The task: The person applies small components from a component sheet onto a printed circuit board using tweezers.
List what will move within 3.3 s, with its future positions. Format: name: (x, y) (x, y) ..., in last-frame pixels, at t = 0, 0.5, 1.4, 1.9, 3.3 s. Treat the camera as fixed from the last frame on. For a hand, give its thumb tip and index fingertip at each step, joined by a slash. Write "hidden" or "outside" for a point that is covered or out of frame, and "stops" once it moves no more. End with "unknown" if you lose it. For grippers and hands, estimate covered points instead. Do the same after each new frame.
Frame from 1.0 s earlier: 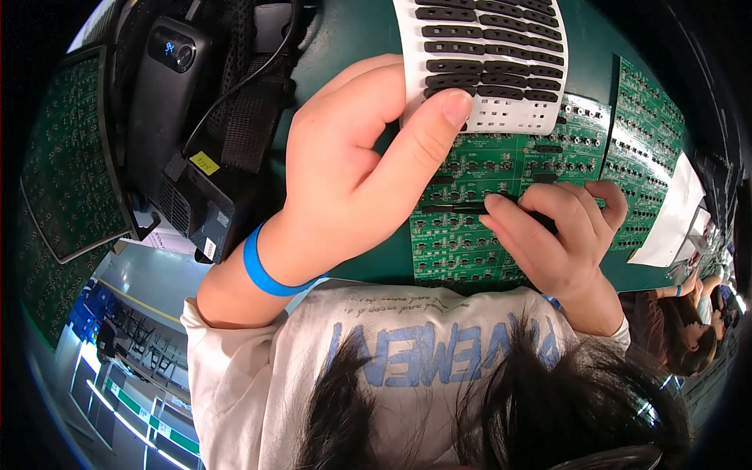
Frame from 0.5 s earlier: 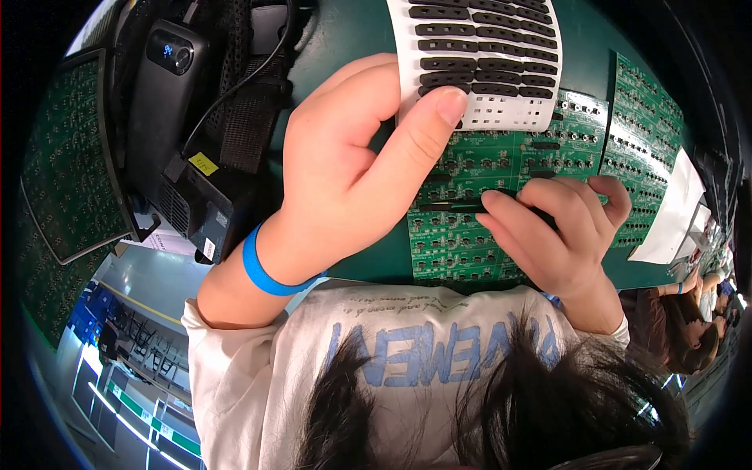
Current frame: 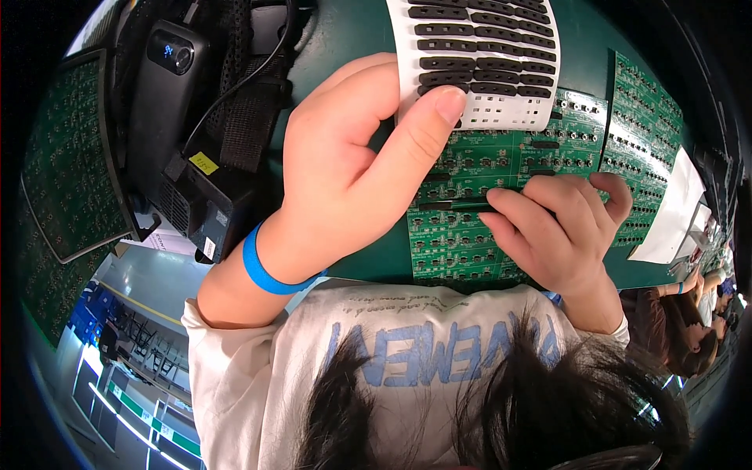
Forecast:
white sheet of black components: (477, 59) (477, 60) (477, 63) (479, 63) (495, 67)
black tweezers: (477, 207) (476, 203) (475, 207) (471, 208) (481, 223)
small black strip component: (435, 206) (434, 205) (432, 207) (432, 208) (443, 226)
right hand: (506, 203)/(512, 191) (502, 204)/(507, 192) (498, 211)/(505, 193) (504, 209)/(501, 201) (509, 224)/(507, 211)

